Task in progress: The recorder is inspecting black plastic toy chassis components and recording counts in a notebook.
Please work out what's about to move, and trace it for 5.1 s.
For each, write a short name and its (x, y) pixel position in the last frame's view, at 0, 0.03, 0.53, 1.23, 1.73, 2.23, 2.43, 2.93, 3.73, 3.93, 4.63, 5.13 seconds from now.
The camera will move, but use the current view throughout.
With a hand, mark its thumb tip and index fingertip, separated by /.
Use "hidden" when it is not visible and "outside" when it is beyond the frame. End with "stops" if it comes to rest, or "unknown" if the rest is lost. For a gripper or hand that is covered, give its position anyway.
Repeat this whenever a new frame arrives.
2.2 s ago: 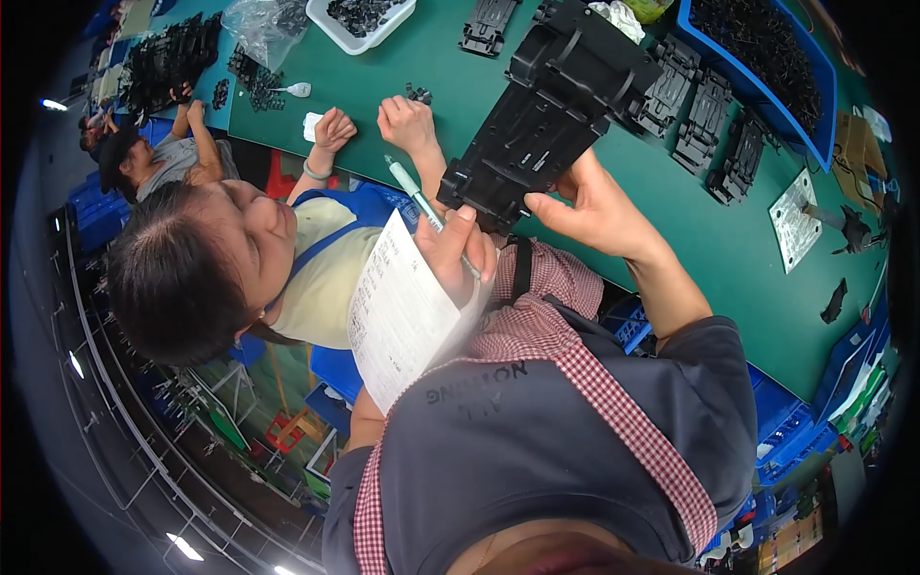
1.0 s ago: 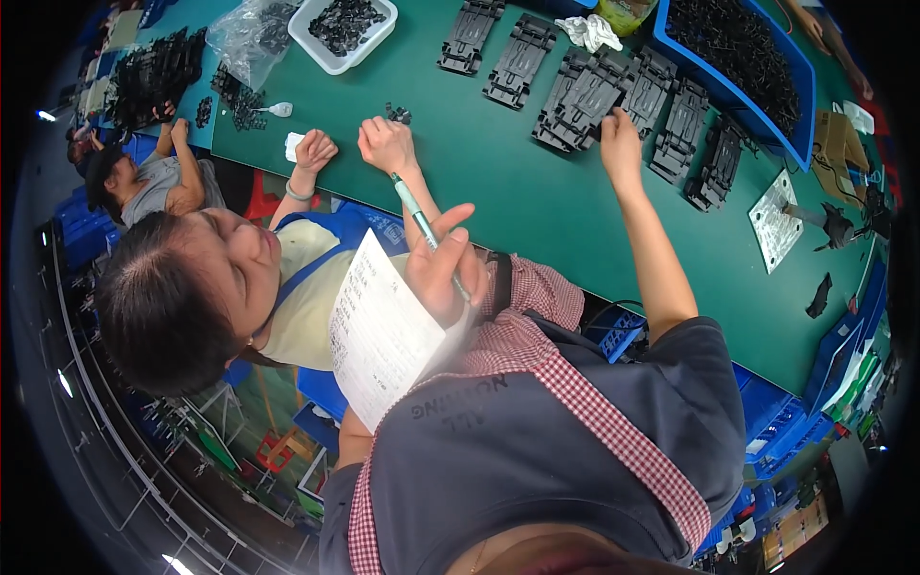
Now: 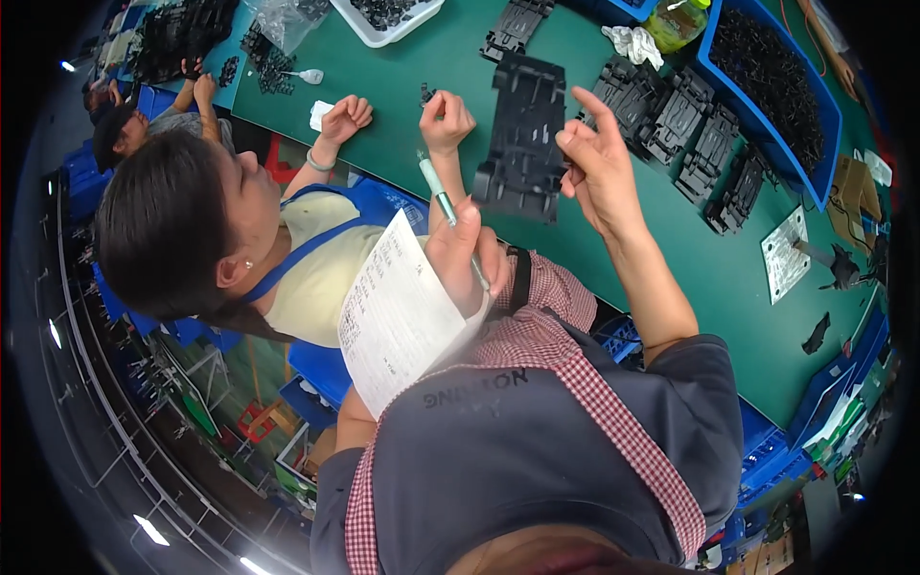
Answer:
black plastic toy chassis: (523, 139) (521, 147) (542, 146) (591, 139) outside (583, 156) (611, 222) (591, 282) (571, 244) (570, 244) (559, 229) (571, 260)
mint green pen: (450, 213) (451, 215) (443, 224) (452, 213) (496, 218) (454, 219) (481, 217) (452, 209) (472, 212) (472, 217) (494, 202) (521, 221)
left hand: (461, 211)/(494, 202) (461, 211)/(497, 208) (461, 219)/(488, 227) (482, 216)/(484, 187) (530, 238)/(541, 224) (477, 221)/(490, 201) (492, 221)/(524, 242) (478, 226)/(515, 244) (517, 239)/(529, 247) (520, 243)/(531, 245) (530, 228)/(536, 232) (555, 255)/(548, 261)
right hand: (566, 131)/(578, 93) (563, 138)/(573, 99) (572, 170)/(617, 108) (575, 200)/(608, 147) outside/(420, 6) (598, 156)/(579, 167) (586, 251)/(568, 228) (621, 226)/(569, 203) (596, 211)/(589, 170) (593, 211)/(588, 171) (591, 200)/(588, 150) (609, 181)/(605, 188)

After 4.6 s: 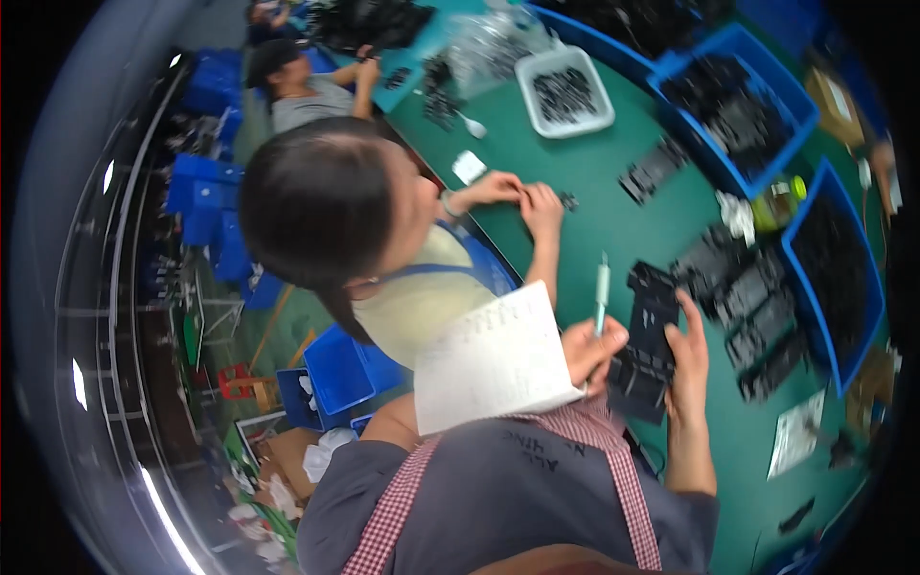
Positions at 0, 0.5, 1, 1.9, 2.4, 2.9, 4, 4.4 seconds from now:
black plastic toy chassis: (647, 341) (646, 367) (654, 361) (673, 239) (681, 221) stops
black plastic toy chassis: (653, 170) (653, 170) (653, 170) (653, 170) (648, 166) (665, 220) (642, 310) (676, 293)
mint green pen: (601, 305) (616, 327) (593, 307) (584, 298) (597, 313) (577, 297) (561, 305) (565, 299)
left hand: (620, 335)/(621, 340) (631, 362)/(622, 365) (609, 358)/(602, 356) (606, 344)/(622, 322) (613, 355)/(626, 350) (605, 331)/(616, 316) (586, 335)/(587, 359) (593, 325)/(599, 335)
right hand: (670, 329)/(681, 291) (687, 320)/(681, 324) (679, 315)/(675, 331) (670, 238)/(675, 242) (654, 179)/(664, 178) (675, 220)/(669, 221) (659, 329)/(647, 317) (652, 339)/(663, 294)

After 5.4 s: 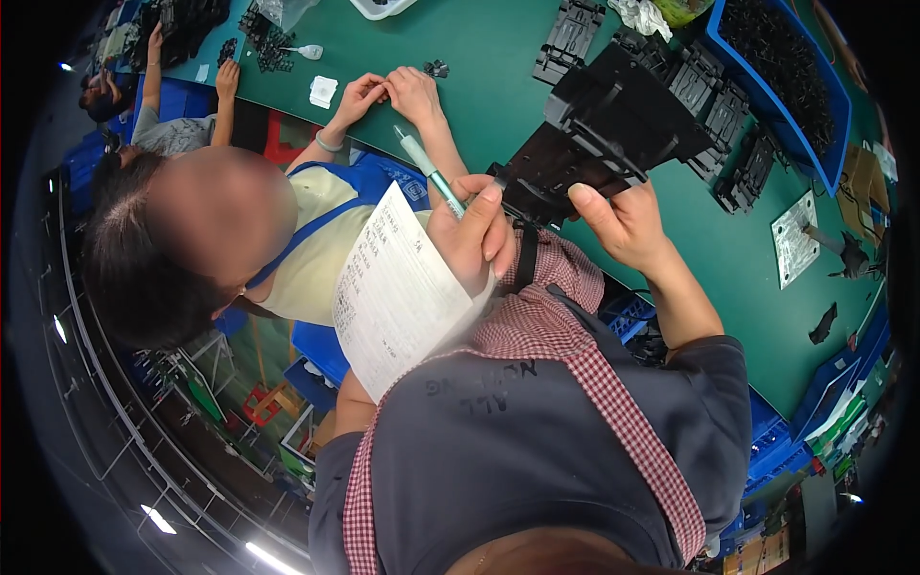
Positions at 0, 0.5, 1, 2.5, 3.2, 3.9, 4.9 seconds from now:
black plastic toy chassis: (597, 132) (610, 127) (566, 112) (520, 21) stops
white lined notebook: (400, 292) (409, 289) (408, 286) (408, 287) (414, 285) (409, 285) (423, 292)
mint green pen: (434, 175) (471, 168) (474, 167) (542, 190) (575, 205) (568, 203) (580, 200)
left hand: (486, 188)/(503, 188) (532, 202)/(526, 200) (532, 203)/(533, 200) (572, 244)/(582, 242) (587, 246)/(592, 262) (581, 253)/(584, 260) (575, 238)/(597, 248)
right hand: (572, 193)/(573, 194) (569, 183)/(572, 184) (563, 112)/(561, 124) (597, 230)/(633, 235) stops

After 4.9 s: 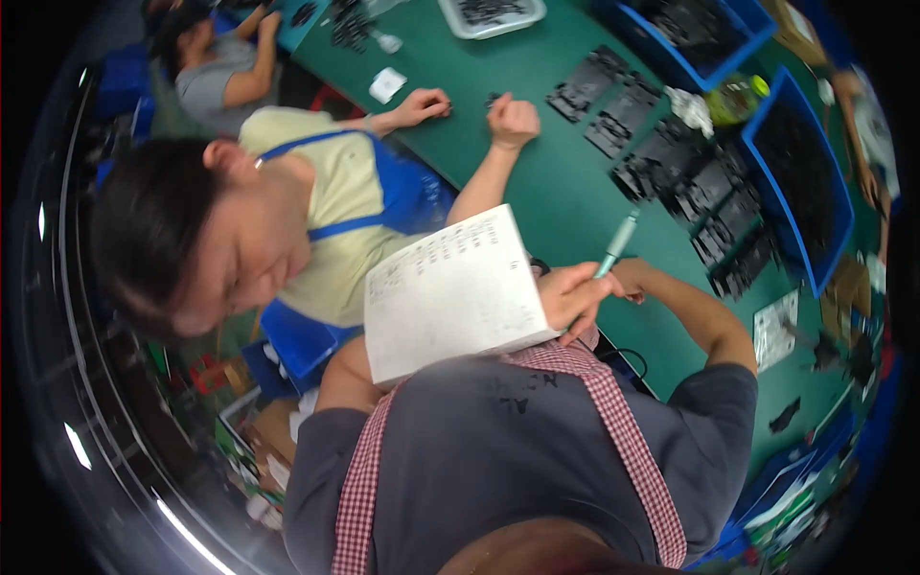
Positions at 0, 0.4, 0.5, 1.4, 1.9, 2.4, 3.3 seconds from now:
white lined notebook: (453, 295) (463, 285) (465, 281) (468, 280) (487, 226) (521, 179) (536, 195)
mint green pen: (614, 250) (620, 241) (624, 245) (685, 262) (661, 239) (666, 266) (689, 267)
left hand: (604, 280)/(616, 294) (612, 274)/(621, 291) (615, 279)/(620, 297) (624, 262)/(620, 287) (568, 223)/(584, 243) (610, 72)/(633, 93) (538, 57)/(569, 84)
right hand: (601, 289)/(632, 300) (607, 290)/(630, 293) (613, 292)/(633, 297) (661, 205)/(660, 200) (622, 194)/(612, 165) (637, 213)/(615, 201) (666, 212)/(656, 201)

